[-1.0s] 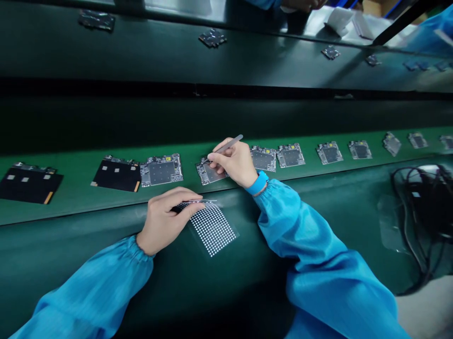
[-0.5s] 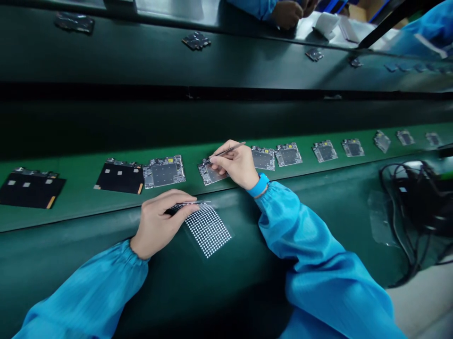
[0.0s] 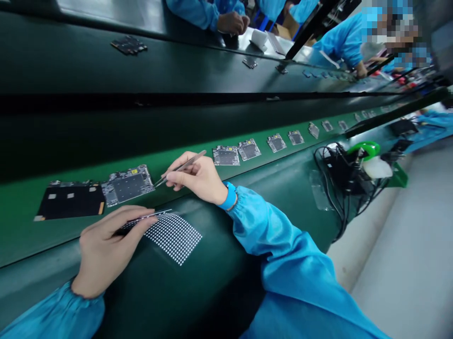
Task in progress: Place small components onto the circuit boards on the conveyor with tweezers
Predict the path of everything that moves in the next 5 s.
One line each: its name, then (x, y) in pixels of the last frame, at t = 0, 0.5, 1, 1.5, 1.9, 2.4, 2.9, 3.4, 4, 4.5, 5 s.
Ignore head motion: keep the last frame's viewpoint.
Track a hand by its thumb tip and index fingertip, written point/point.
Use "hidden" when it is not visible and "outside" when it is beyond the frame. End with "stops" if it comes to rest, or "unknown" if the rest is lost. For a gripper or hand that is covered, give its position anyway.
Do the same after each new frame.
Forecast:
metal tweezers: (181, 168) (175, 186) (171, 187) (172, 181) (169, 149) (178, 152) (185, 149) (158, 174) (156, 137) (126, 179) (44, 191)
clear sheet of white dot stickers: (171, 234) (171, 233) (168, 234) (169, 234) (168, 234) (170, 234) (169, 234) (143, 265) (101, 303) (83, 320) outside
black-backed circuit board: (71, 201) (71, 201) (71, 201) (71, 201) (71, 201) (71, 201) (71, 201) (124, 178) (139, 185) stops
black-backed circuit board: (23, 210) (23, 210) (23, 210) (23, 210) (23, 210) (23, 210) (23, 210) (23, 210) (23, 210) (97, 183) (156, 175)
black-backed circuit board: hidden outside outside outside outside outside outside outside outside outside (11, 204)
left hand: (155, 215)/(155, 212) (157, 211)/(156, 210) (156, 211)/(155, 210) (156, 211)/(156, 209) (157, 210)/(157, 209) (156, 211)/(156, 209) (156, 211)/(155, 209) (123, 250)/(123, 246) (70, 291)/(70, 290) (49, 304)/(53, 303) outside
right hand: (163, 176)/(173, 171) (151, 200)/(159, 195) (149, 200)/(162, 200) (152, 186)/(163, 184) (151, 155)/(162, 156) (159, 157)/(170, 155) (171, 153)/(177, 152) (155, 184)/(148, 172) (121, 138)/(128, 146) (123, 192)/(118, 179) (39, 212)/(23, 199)

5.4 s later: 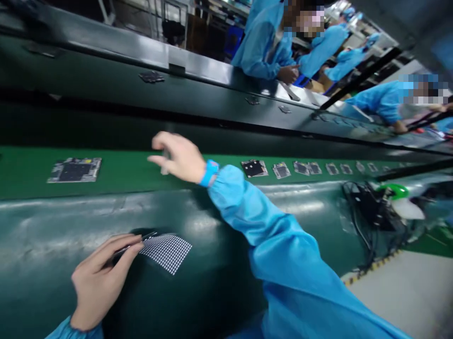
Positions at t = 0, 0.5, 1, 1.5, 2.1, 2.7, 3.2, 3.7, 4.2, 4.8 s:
metal tweezers: (168, 151) (269, 150) (229, 168) (246, 187) (251, 186) (246, 163) (245, 163) (254, 165) (248, 182) (229, 158)
clear sheet of white dot stickers: (166, 250) (190, 243) (202, 230) (236, 220) (239, 218) (239, 217) (239, 217) (240, 216) (240, 215) (233, 215)
black-backed circuit board: (253, 168) (260, 169) (171, 177) stops
left hand: (136, 246)/(136, 242) (172, 227)/(172, 228) (190, 211)/(190, 210) (229, 203)/(228, 201) (233, 203)/(232, 201) (233, 202)/(232, 198) (232, 202)/(232, 197) (233, 201)/(231, 198) (234, 200)/(231, 200) (226, 201)/(225, 198)
right hand: (145, 157)/(151, 149) (261, 158)/(259, 153) (218, 159)/(204, 167) (240, 192)/(238, 192) (240, 189)/(241, 192) (235, 164)/(238, 166) (234, 163)/(238, 166) (240, 168)/(244, 168) (237, 188)/(238, 189) (217, 162)/(221, 164)

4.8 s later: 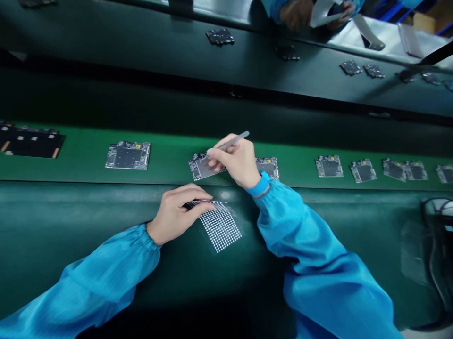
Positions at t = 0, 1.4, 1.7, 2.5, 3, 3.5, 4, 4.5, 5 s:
metal tweezers: (228, 144) (229, 149) (218, 173) (198, 138) (187, 130) (192, 132) (199, 135) (207, 151) (169, 191)
clear sheet of white dot stickers: (219, 226) (201, 227) (199, 222) (186, 223) (167, 220) (167, 221) (167, 222) (167, 221) (158, 224)
left hand: (215, 205)/(214, 200) (193, 203)/(194, 198) (193, 201)/(193, 198) (178, 203)/(178, 198) (152, 199)/(152, 194) (149, 200)/(151, 194) (149, 200)/(150, 195) (149, 199)/(150, 195) (146, 202)/(145, 195)
right hand: (206, 150)/(216, 152) (211, 153)/(221, 152) (195, 183)/(207, 179) (174, 143)/(187, 146) (171, 135)/(181, 134) (175, 136)/(186, 137) (177, 138)/(192, 140) (192, 145)/(188, 142) (145, 215)/(151, 194)

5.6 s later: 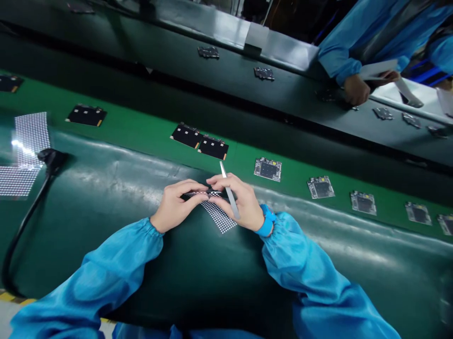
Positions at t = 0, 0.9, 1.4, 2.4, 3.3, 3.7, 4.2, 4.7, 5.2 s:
metal tweezers: (229, 188) (244, 154) (225, 138) (269, 171) (270, 183) (270, 183) (290, 155) (284, 154) (293, 159)
clear sheet of white dot stickers: (219, 212) (214, 210) (213, 211) (228, 213) (246, 214) stops
black-backed circuit board: (213, 148) (224, 151) (235, 153) (273, 159) stops
black-backed circuit board: (186, 136) (186, 136) (202, 140) (215, 152) stops
left hand: (207, 195)/(207, 191) (202, 188)/(202, 189) (201, 191)/(202, 189) (215, 193)/(216, 192) (239, 191)/(240, 191) stops
right hand: (210, 199)/(214, 191) (230, 165)/(234, 153) (216, 155)/(221, 141) (263, 171)/(258, 170) (255, 184)/(255, 184) (255, 184)/(255, 187) (275, 152)/(276, 156) (271, 154)/(273, 155) (278, 157)/(281, 158)

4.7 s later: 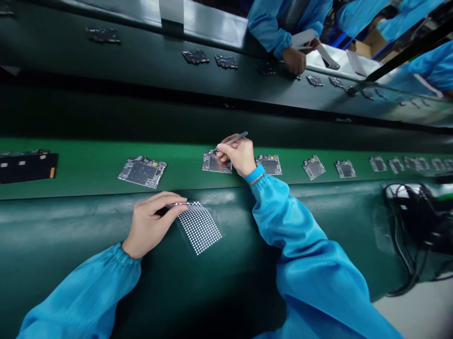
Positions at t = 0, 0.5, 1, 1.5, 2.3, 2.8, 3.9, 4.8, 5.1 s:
metal tweezers: (230, 142) (238, 146) (217, 182) (215, 181) (195, 142) (201, 145) (148, 157) (46, 134) (32, 117)
clear sheet of white dot stickers: (199, 227) (199, 227) (198, 225) (197, 226) (181, 230) (180, 230) (154, 245) (85, 256) (82, 252)
black-backed circuit board: (27, 167) (27, 167) (27, 167) (27, 167) (27, 167) (27, 167) (126, 160) (146, 157) (152, 156)
left hand: (185, 204)/(186, 204) (185, 203)/(186, 202) (185, 202)/(186, 201) (184, 202)/(185, 201) (162, 209)/(163, 208) (161, 210)/(162, 208) (132, 229)/(134, 227) (53, 247)/(57, 244) (50, 243)/(54, 240)
right hand: (217, 145)/(221, 145) (222, 148)/(228, 147) (201, 190)/(209, 186) (201, 191)/(208, 187) (179, 146)/(187, 147) (185, 150)/(193, 148) (140, 173)/(136, 160) (43, 159)/(36, 143) (24, 145)/(13, 127)

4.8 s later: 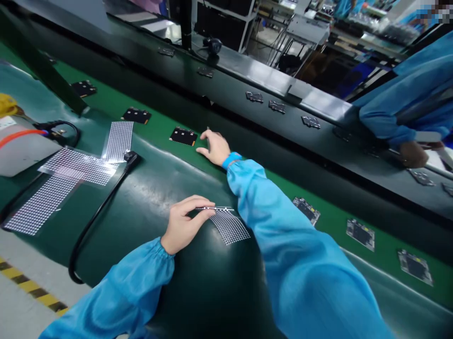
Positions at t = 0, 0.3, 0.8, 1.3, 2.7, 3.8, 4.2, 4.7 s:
metal tweezers: (208, 139) (217, 132) (263, 175) (287, 213) (278, 174) (288, 202) (281, 205) (266, 172)
clear sheet of white dot stickers: (229, 225) (227, 222) (235, 234) (260, 244) stops
black-backed circuit board: (184, 137) (200, 139) (208, 160) stops
left hand: (215, 209)/(215, 208) (212, 205)/(214, 204) (225, 212)/(226, 211) (251, 218)/(252, 218) stops
right hand: (197, 151)/(200, 142) (203, 142)/(205, 133) (254, 171)/(242, 173) (276, 214)/(274, 214) (267, 171)/(269, 174) (277, 203)/(276, 202) (268, 208)/(268, 207) (256, 171)/(258, 174)

